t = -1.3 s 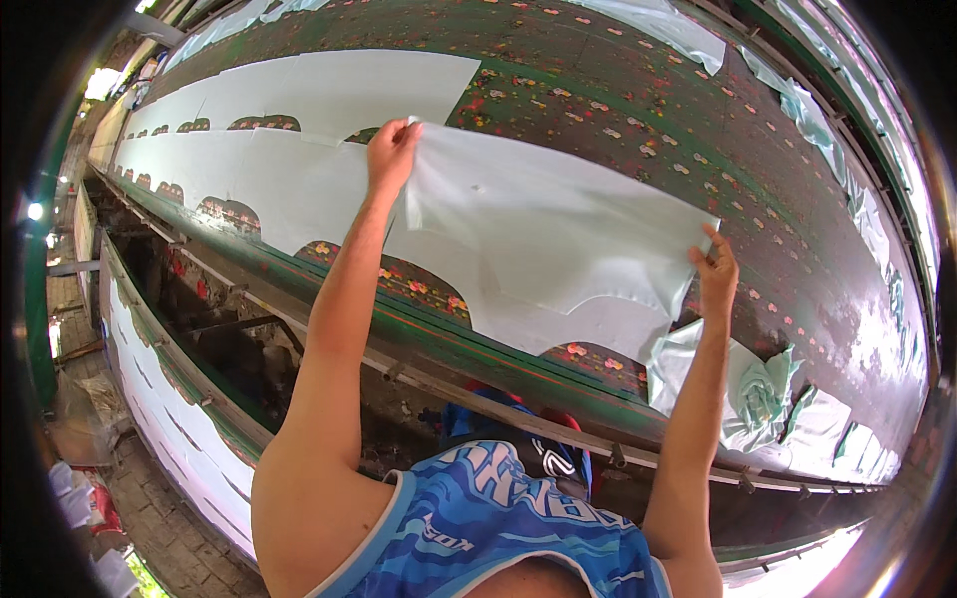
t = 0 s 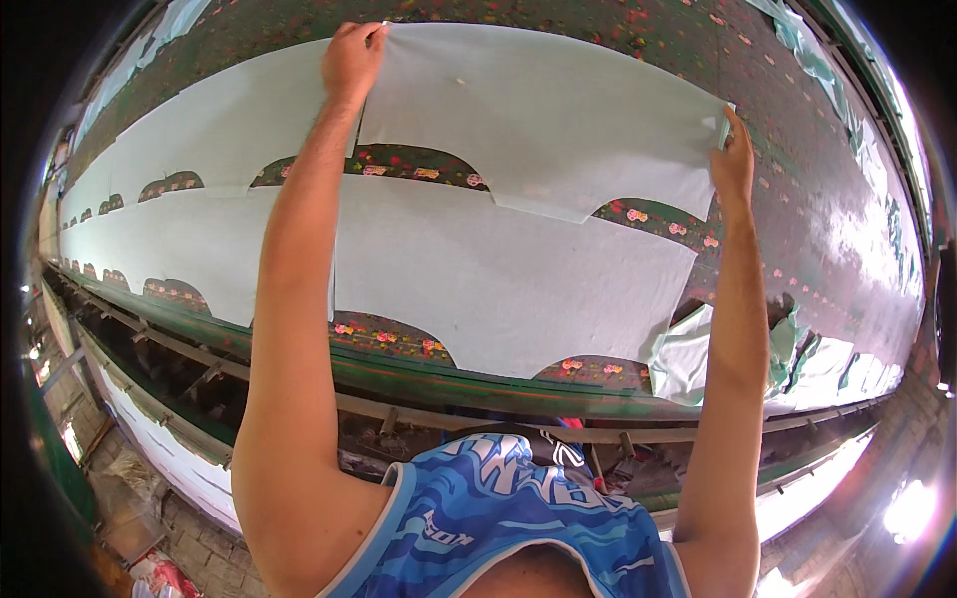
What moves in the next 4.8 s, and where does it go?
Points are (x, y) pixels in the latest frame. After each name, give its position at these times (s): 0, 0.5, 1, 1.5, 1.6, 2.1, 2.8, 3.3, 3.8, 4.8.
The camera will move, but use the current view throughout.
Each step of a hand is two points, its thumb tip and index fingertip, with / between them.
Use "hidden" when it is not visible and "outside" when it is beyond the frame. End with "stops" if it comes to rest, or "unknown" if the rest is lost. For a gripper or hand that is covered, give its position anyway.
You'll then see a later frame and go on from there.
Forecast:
pale mint fabric shirt panel: (546, 117) (554, 114) (550, 105) (546, 108) (544, 111) (546, 109) (550, 109) (559, 113) (571, 107) (571, 107)
left hand: (383, 26)/(377, 24) (460, 84)/(470, 74) (594, 376)/(609, 380) (561, 282)/(587, 288) (582, 360)/(603, 364) (587, 246)/(614, 248) (692, 148)/(696, 106) (712, 175)/(713, 129) (578, 148)/(586, 107) (677, 321)/(688, 295)
right hand: (718, 147)/(724, 109) (698, 148)/(713, 108) (695, 147)/(712, 105) (694, 148)/(714, 104) (694, 146)/(713, 103) (693, 146)/(712, 102) (698, 161)/(720, 111) (721, 187)/(742, 140) (636, 129)/(657, 97) (728, 360)/(754, 342)

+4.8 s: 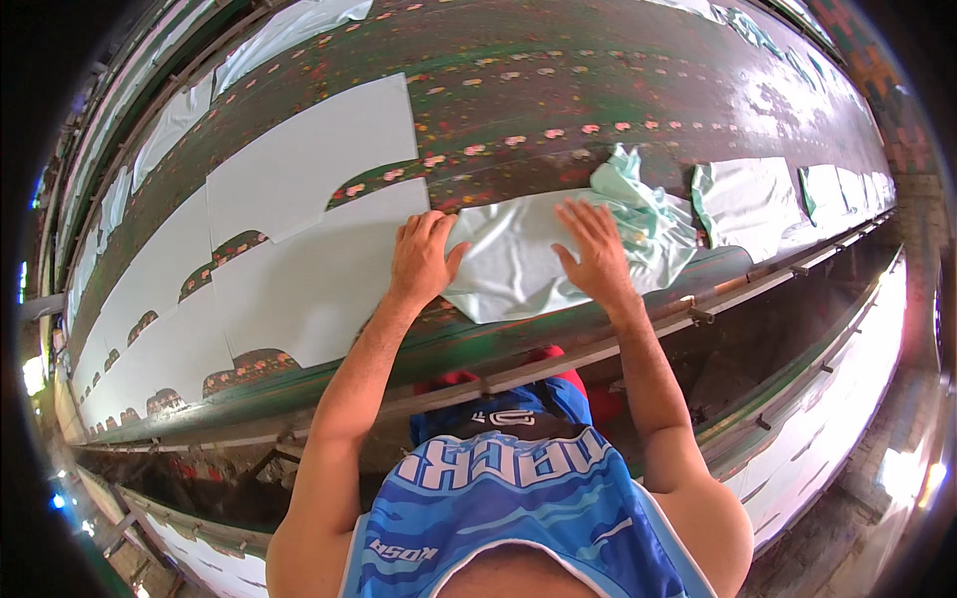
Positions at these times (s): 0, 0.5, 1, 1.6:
right hand: (557, 247)/(558, 207) (633, 244)/(641, 188) (668, 238)/(665, 230) (622, 241)/(643, 188)

